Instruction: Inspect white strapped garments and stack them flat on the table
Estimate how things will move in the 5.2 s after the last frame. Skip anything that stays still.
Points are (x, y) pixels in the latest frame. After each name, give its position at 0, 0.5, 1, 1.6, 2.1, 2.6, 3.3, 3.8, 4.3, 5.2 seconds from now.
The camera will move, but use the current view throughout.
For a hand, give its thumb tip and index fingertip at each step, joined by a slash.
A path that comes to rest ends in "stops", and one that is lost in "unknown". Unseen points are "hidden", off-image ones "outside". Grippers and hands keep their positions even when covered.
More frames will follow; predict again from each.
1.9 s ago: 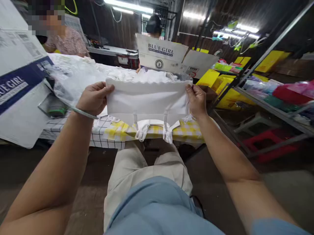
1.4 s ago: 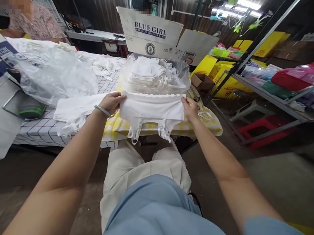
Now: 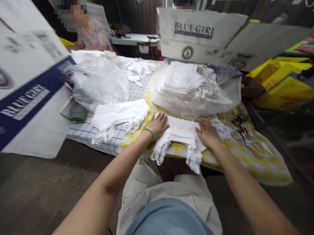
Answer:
white strapped garment: (120, 114) (121, 113) (121, 113) (121, 114) (118, 109) (112, 102) (152, 106) (190, 145) (179, 130) (176, 130)
left hand: (168, 125)/(166, 116) (94, 112)/(94, 112) (97, 110)/(95, 108) (100, 109)/(96, 107) (91, 104)/(94, 107) (69, 93)/(74, 97) (62, 74)/(67, 86) (154, 122)/(151, 125) unknown
right hand: (196, 127)/(197, 121) (141, 104)/(142, 103) (138, 99)/(138, 99) (132, 98)/(135, 98) (133, 92)/(134, 94) (135, 83)/(136, 86) (253, 79)/(235, 79) (256, 151)/(246, 142) (209, 126)/(208, 126) (203, 170)/(202, 166)

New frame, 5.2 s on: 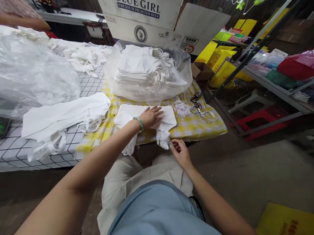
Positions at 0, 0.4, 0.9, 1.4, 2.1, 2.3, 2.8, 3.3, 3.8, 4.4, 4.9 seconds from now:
white strapped garment: (67, 116) (67, 116) (67, 116) (67, 116) (67, 116) (67, 116) (73, 114) (72, 114) (67, 112) (26, 96) (97, 114)
left hand: (160, 118)/(162, 113) (165, 122)/(166, 115) (165, 123)/(166, 115) (125, 138)/(123, 136) (73, 145)/(77, 139) (13, 125)/(15, 125) (30, 121)/(21, 119) (22, 116)/(26, 117) (6, 110)/(12, 109) outside outside
right hand: (171, 146)/(171, 143) (169, 147)/(168, 147) (169, 157)/(168, 154) (146, 133)/(140, 125) (123, 115)/(121, 108) (104, 100)/(105, 98) (94, 96)/(96, 96) (89, 94)/(93, 95) (86, 87)/(87, 91) (75, 63)/(79, 67) (176, 74)/(174, 72)

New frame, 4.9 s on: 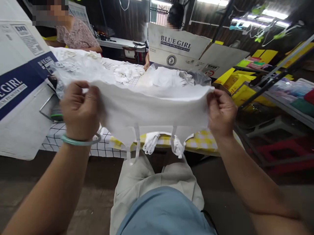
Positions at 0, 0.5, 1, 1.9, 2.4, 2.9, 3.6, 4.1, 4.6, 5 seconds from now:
white strapped garment: (153, 112) (171, 129) (165, 126) (166, 125) (166, 121) hidden hidden hidden hidden hidden
stack of white strapped garments: (164, 136) (164, 136) (164, 136) (167, 126) (165, 123) (196, 87) (194, 88) (191, 93) (192, 91) (191, 94)
large clear plastic bag of garments: (174, 78) (174, 78) (174, 78) (174, 78) (174, 78) (174, 78) (174, 78) (174, 78) (174, 78) (175, 85)
left hand: (97, 90)/(94, 89) (147, 110)/(146, 113) (148, 114)/(145, 113) (158, 114)/(155, 113) unknown
right hand: (209, 94)/(205, 92) (199, 120)/(197, 120) (188, 120)/(187, 119) (183, 123)/(186, 120) (186, 119)/(185, 118) (233, 66)/(227, 73) (205, 85)/(201, 93) (201, 89)/(197, 97) (201, 90)/(196, 97) (208, 97)/(209, 104)

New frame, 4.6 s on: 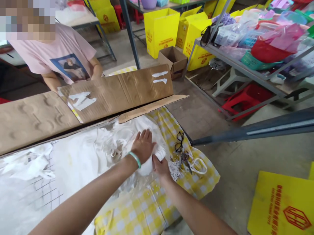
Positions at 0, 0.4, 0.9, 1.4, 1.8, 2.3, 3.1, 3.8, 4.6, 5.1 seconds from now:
stack of white strapped garments: (145, 144) (147, 144) (147, 149) (141, 153) (140, 152) (139, 152) (141, 150) (143, 153) (142, 153) (148, 149)
large clear plastic bag of garments: (113, 160) (116, 162) stops
left hand: (152, 140)/(149, 131) (157, 151)/(150, 133) (157, 151)/(152, 135) (115, 148)/(113, 130) (111, 144)/(110, 136) (98, 139)/(109, 134) (117, 146)/(116, 133) (134, 148)/(133, 139) (138, 139)/(136, 128) (144, 128)/(141, 123)
right hand: (154, 154)/(153, 154) (167, 151)/(172, 151) (168, 154)/(166, 150) (118, 144)/(109, 131) (117, 125)/(117, 126) (122, 140)/(114, 129) (112, 137)/(115, 124) (133, 130)/(126, 129) (123, 120)/(123, 117) (156, 121)/(159, 126)

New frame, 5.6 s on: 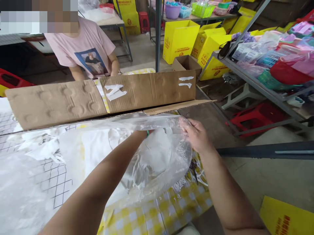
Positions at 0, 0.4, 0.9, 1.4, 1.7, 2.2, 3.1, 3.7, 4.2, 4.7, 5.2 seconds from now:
stack of white strapped garments: (156, 151) (154, 151) (151, 150) (150, 149) (150, 144) (150, 144) hidden hidden hidden hidden hidden
white strapped garment: hidden hidden outside outside outside outside outside outside outside outside (140, 211)
right hand: (181, 118)/(185, 131) (178, 138)/(174, 124) (136, 137)/(141, 127) (133, 142)/(138, 127) (142, 164)/(138, 150) outside (69, 219)/(70, 217) outside unknown

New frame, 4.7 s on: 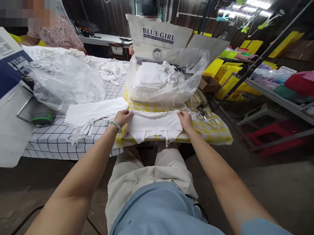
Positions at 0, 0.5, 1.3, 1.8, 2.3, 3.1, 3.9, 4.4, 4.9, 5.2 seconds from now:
white strapped garment: (96, 111) (96, 111) (97, 109) (97, 111) (91, 102) (97, 79) (155, 120) stops
left hand: (134, 113)/(132, 115) (139, 110)/(140, 106) (65, 110)/(63, 109) (73, 108)/(67, 107) (82, 102)/(80, 92) (65, 94)/(61, 92) (138, 111)/(135, 111) (137, 109)/(134, 110) (141, 111)/(141, 105) (145, 115)/(142, 108)
right hand: (177, 111)/(176, 112) (172, 112)/(172, 108) (123, 101)/(122, 103) (116, 98)/(118, 99) (97, 87)/(99, 89) (123, 31)/(126, 39) (178, 110)/(178, 112) (176, 112)/(177, 110) (172, 114)/(172, 109) (169, 116)/(172, 111)

